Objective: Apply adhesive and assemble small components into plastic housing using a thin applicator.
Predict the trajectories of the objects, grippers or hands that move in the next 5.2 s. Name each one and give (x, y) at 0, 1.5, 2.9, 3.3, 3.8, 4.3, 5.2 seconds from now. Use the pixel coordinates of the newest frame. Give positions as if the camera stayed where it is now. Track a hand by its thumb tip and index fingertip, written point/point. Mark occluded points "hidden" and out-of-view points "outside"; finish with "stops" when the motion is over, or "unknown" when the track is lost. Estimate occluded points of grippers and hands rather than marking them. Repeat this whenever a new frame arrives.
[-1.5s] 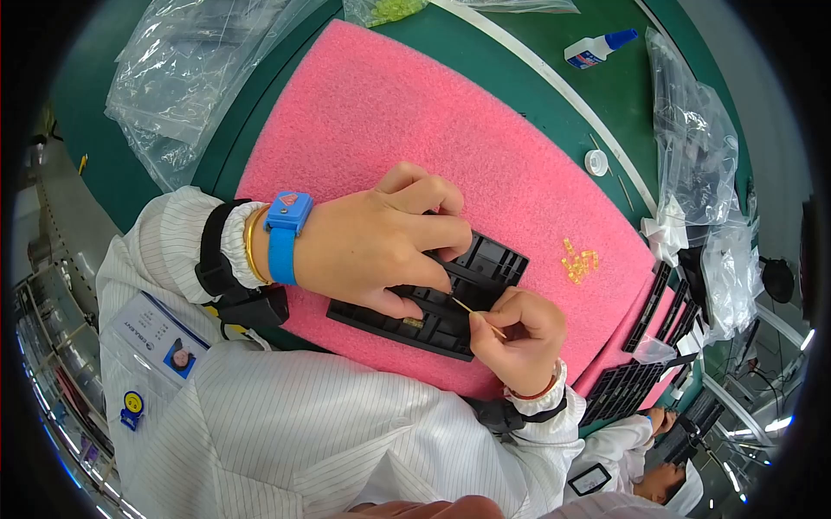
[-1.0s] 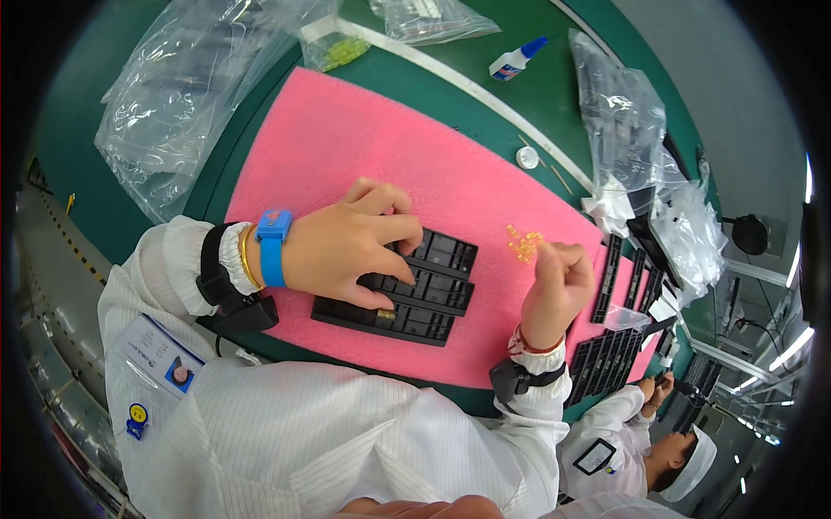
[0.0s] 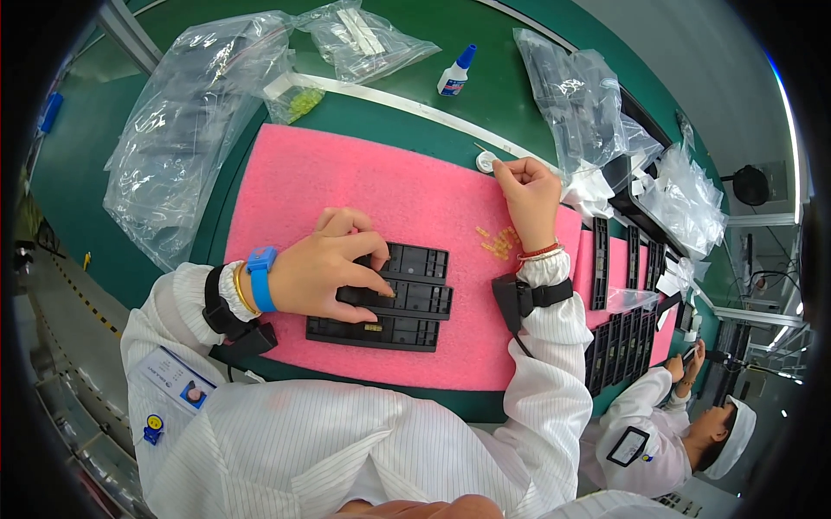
thin wooden toothpick applicator: (495, 161) (498, 158) (420, 344) (417, 345) (416, 344) hidden hidden
black plastic housing: (387, 297) (384, 294) (406, 296) stops
black plastic housing: (373, 331) (371, 329) (388, 337) stops
left hand: (363, 319)/(378, 297) (366, 318)/(381, 296) (349, 355)/(363, 329) stops
right hand: (496, 164)/(498, 172) (500, 159)/(503, 170) (412, 348)/(431, 349) stops

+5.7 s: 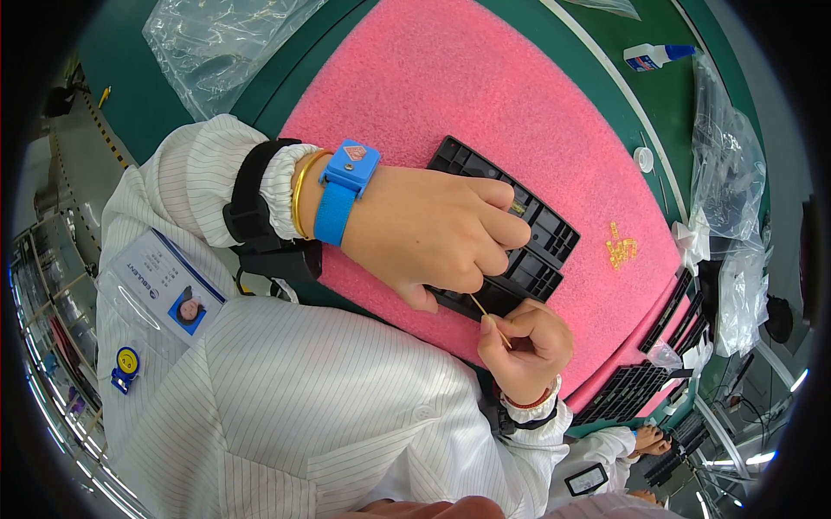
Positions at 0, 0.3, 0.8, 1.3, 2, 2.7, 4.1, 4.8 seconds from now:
thin wooden toothpick applicator: hidden (488, 317) (490, 317) (523, 310) (548, 302) (542, 302) (536, 301) (552, 305)
left hand: (413, 295)/(437, 275) (414, 297)/(437, 276) (413, 294)/(436, 274) (418, 297)/(434, 275) (427, 292)/(436, 277) (432, 293)/(428, 277) (429, 297)/(432, 278) (442, 305)/(444, 277)

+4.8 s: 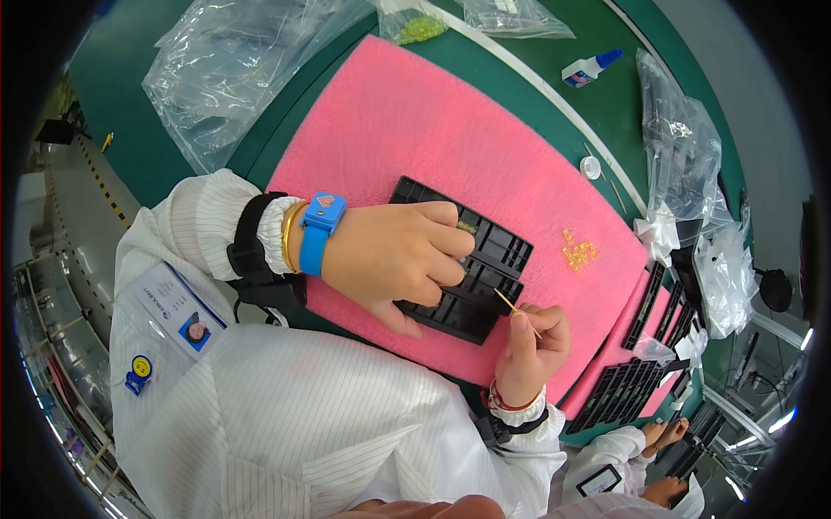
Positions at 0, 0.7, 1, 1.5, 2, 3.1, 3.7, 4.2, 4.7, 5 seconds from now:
thin wooden toothpick applicator: (515, 310) (463, 349) (493, 340) (541, 306) (547, 306) (551, 320) (565, 318) (567, 318) (630, 193) (600, 168)
black plastic housing: (467, 224) (473, 231) (459, 232) (435, 234) (433, 234) (408, 267) (483, 228) (482, 221) (484, 235) (484, 251)
black plastic housing: (474, 272) (454, 266) (452, 271) (458, 267) (463, 265) (446, 273) (450, 249) (459, 254) (457, 269) (454, 287)
black plastic housing: (445, 310) (426, 297) (430, 303) (465, 301) (465, 276) (463, 271) (412, 265) (441, 284) (438, 302) (440, 320)
left hand: (415, 321)/(413, 295) (474, 210)/(492, 173) (475, 210)/(493, 175) (464, 227)/(495, 167) (422, 189)/(486, 169) (473, 234)/(509, 246) (398, 229)/(455, 186) (415, 256)/(446, 195) (412, 280)/(460, 220) (407, 294)/(459, 233)
right hand: (511, 312)/(521, 327) (469, 353)/(476, 355) (501, 342)/(500, 351) (551, 311)/(548, 327) (557, 310)/(552, 324) (559, 323)/(552, 340) (576, 325)/(563, 343) (579, 327)/(568, 346) (641, 197)/(636, 211) (606, 172)/(603, 183)

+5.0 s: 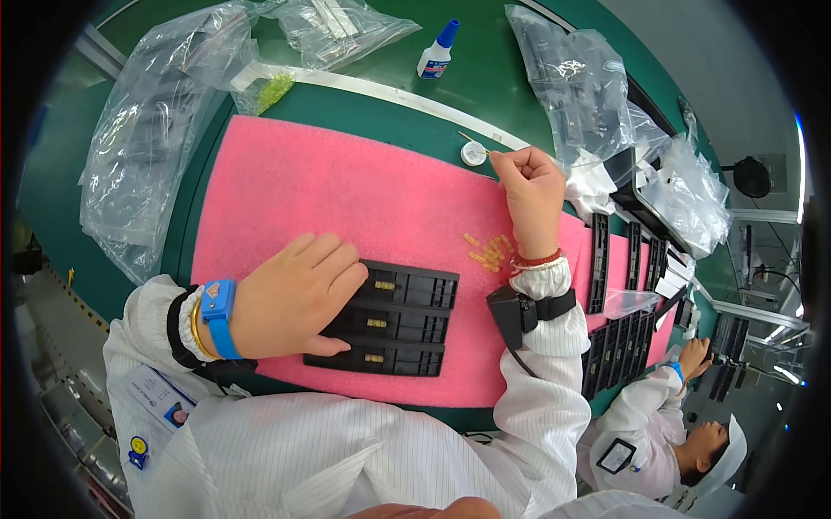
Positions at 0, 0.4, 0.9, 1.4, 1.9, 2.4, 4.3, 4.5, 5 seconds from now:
thin wooden toothpick applicator: (488, 152) (480, 156) (483, 154) (485, 155) hidden hidden (440, 314) stops
black plastic housing: (387, 284) (390, 296) (392, 296) (393, 295) (379, 278) (382, 274) (415, 286) stops
left hand: (333, 345)/(353, 279) (340, 353)/(358, 290) (342, 353)/(358, 292) (340, 358)/(360, 294) (321, 326)/(336, 272) (323, 324)/(341, 267) (371, 322)/(388, 291) stops
right hand: (495, 153)/(498, 165) (486, 156)/(487, 166) (483, 160)/(485, 168) (484, 160)/(488, 167) (468, 143)/(477, 153) (481, 142)/(489, 153) (434, 318)/(454, 326) stops

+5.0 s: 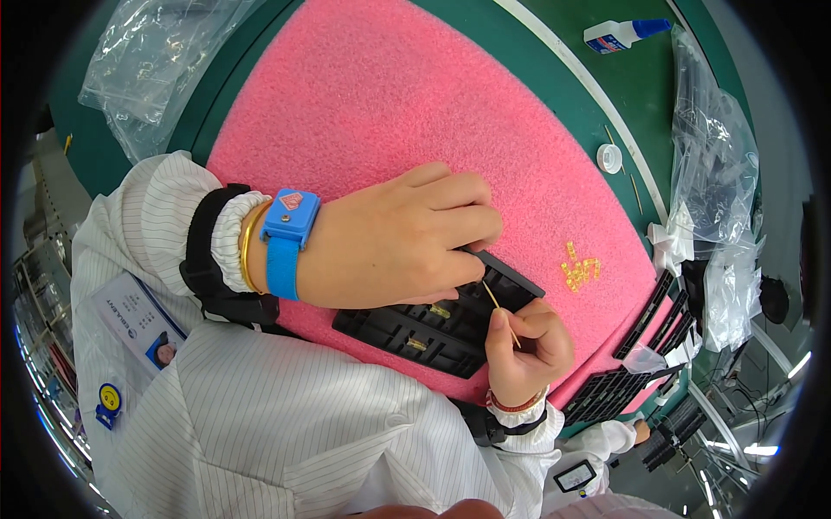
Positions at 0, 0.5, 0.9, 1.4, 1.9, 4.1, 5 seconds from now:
thin wooden toothpick applicator: (500, 310) (498, 310) (496, 310) (494, 310) (492, 311) hidden (568, 315)

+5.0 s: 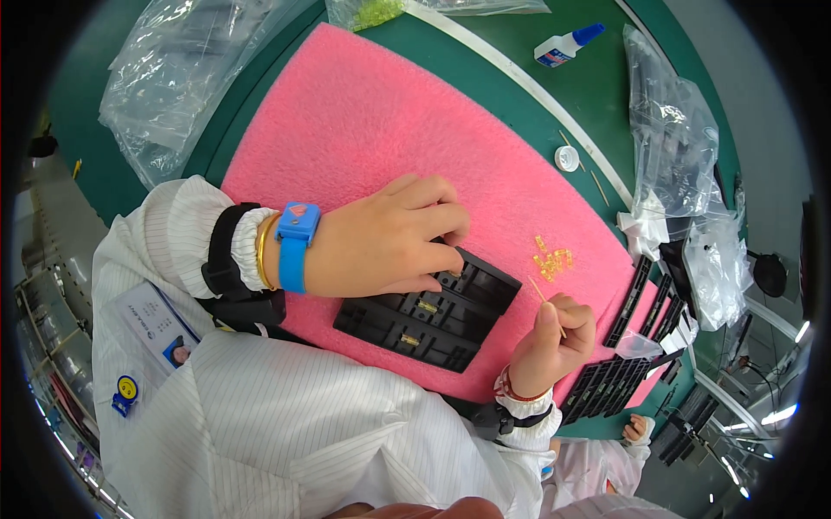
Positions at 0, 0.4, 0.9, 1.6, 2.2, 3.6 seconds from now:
thin wooden toothpick applicator: (545, 301) (602, 193) (575, 165) (572, 165) (619, 191) (463, 333)
black plastic housing: (430, 308) (427, 303) (429, 304) (429, 304) (432, 303) (458, 310)
left hand: (420, 289)/(446, 270) (425, 284)/(446, 268) (426, 289)/(444, 270) (426, 285)/(448, 269) (430, 280)/(452, 266) (401, 326)/(414, 305)
right hand: (542, 302)/(550, 325) (607, 198)/(607, 216) (578, 167)/(579, 182) (570, 166)/(570, 176) (631, 199)/(627, 221) (455, 334)/(477, 348)

